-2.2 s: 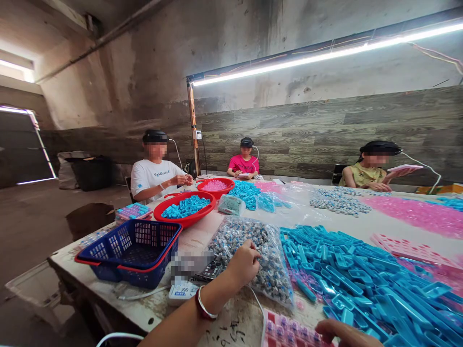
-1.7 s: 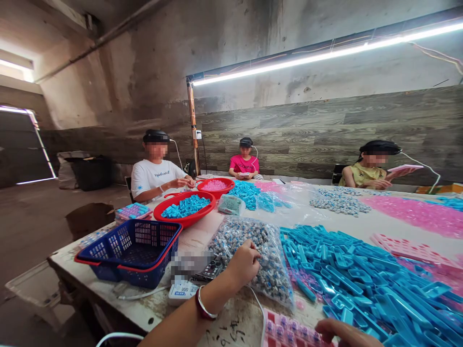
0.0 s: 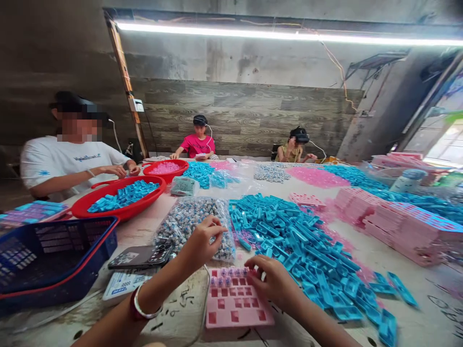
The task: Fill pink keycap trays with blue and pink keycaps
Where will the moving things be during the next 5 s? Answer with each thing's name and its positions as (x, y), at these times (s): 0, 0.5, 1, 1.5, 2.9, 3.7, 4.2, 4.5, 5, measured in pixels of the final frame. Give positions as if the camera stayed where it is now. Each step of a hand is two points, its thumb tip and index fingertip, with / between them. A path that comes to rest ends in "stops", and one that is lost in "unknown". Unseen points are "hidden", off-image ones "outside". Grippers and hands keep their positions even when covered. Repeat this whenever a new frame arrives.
small blue and clear key switch: (224, 228) (237, 264) (238, 268) (240, 268) (239, 265) hidden hidden hidden hidden
left hand: (222, 233)/(232, 232) (233, 276)/(237, 280) (236, 277)/(238, 281) (235, 272)/(240, 278) (235, 273)/(238, 276) (229, 279)/(236, 272) (229, 279)/(235, 273) (230, 277)/(235, 273) (232, 273)/(235, 275)
right hand: (253, 274)/(245, 270) (253, 271)/(246, 267) (253, 272)/(245, 267) (252, 271)/(245, 267) (256, 266)/(253, 261) (241, 279)/(234, 273) (239, 279)/(234, 277) (237, 280)/(234, 279) (238, 281)/(235, 284)

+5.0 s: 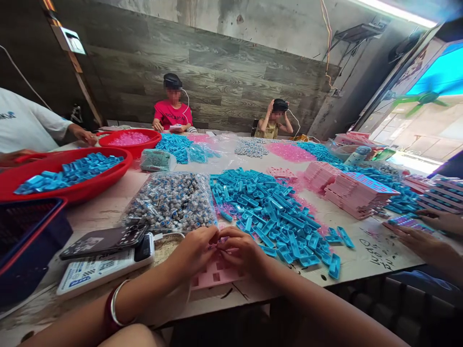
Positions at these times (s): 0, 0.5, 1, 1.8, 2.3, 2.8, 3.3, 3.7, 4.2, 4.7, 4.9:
left hand: (214, 246)/(217, 247) (218, 244)/(223, 243) (217, 244)/(218, 248) (217, 244)/(217, 245) (213, 252)/(216, 240) (215, 246)/(216, 244) (214, 246)/(215, 245) (213, 243)/(213, 250) (214, 243)/(215, 249) (212, 240)/(216, 242) (194, 219)/(199, 220)
right hand: (221, 251)/(218, 255) (222, 245)/(224, 256) (222, 245)/(225, 258) (220, 242)/(223, 255) (222, 249)/(216, 247) (218, 248)/(216, 249) (219, 249)/(218, 251) (219, 247)/(217, 253) (220, 246)/(220, 254) (223, 241)/(217, 247) (232, 224)/(222, 228)

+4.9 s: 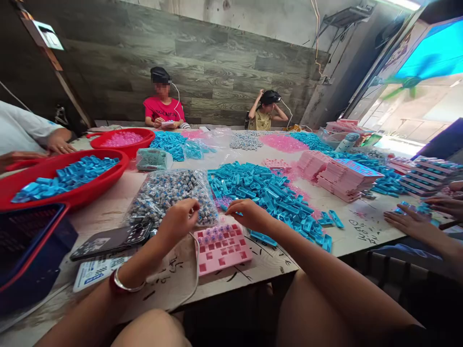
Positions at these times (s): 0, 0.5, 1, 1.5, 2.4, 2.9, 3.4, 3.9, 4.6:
white charging cable: (197, 281) (197, 281) (197, 281) (197, 281) hidden hidden (179, 229) stops
left hand: (196, 213)/(201, 214) (181, 214)/(191, 206) (183, 216)/(191, 216) (181, 216)/(187, 219) unknown
right hand: (232, 215)/(223, 219) (223, 219)/(218, 216) (247, 213)/(246, 208) (245, 243)/(238, 242) (244, 244)/(238, 245) (243, 245)/(239, 246) (247, 246)/(240, 249) (247, 246)/(240, 246) (243, 251)/(234, 250)

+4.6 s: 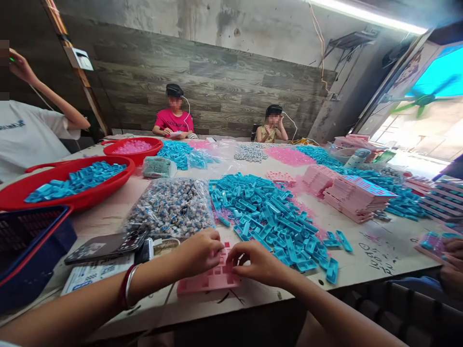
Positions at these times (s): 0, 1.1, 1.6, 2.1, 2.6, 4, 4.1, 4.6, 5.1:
left hand: (220, 257)/(223, 259) (215, 250)/(213, 254) (217, 247)/(215, 253) (215, 249)/(215, 250) (213, 251)/(217, 252) stops
right hand: (237, 270)/(227, 267) (236, 261)/(228, 260) stops

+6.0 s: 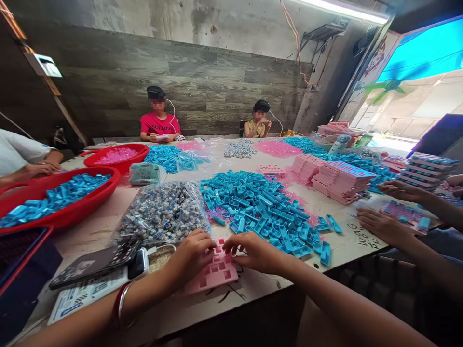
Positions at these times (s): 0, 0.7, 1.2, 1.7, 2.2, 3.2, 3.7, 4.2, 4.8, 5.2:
pink keycap tray: (213, 268) (214, 269) (215, 279) stops
left hand: (214, 250)/(218, 251) (211, 254)/(215, 250) (215, 284)/(213, 250) (215, 282)/(213, 249) (217, 283)/(212, 246) stops
right hand: (233, 260)/(223, 255) (233, 258)/(224, 257) (229, 266)/(223, 271) (228, 268)/(222, 273) stops

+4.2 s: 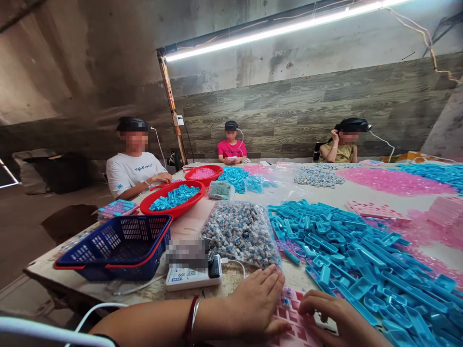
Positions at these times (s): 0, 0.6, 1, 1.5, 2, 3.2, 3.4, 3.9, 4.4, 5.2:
left hand: (295, 330)/(286, 279) (297, 332)/(288, 280) (297, 331)/(287, 280) (296, 331)/(286, 280) (282, 303)/(286, 283) (288, 298)/(289, 290) stops
right hand: (304, 319)/(300, 324) (305, 319)/(300, 323) (306, 320)/(299, 321) (310, 318)/(301, 320) (300, 307)/(292, 298) (291, 305)/(287, 304) (290, 305)/(291, 309) (290, 304)/(292, 312) (292, 303)/(293, 316) (289, 303)/(290, 311)

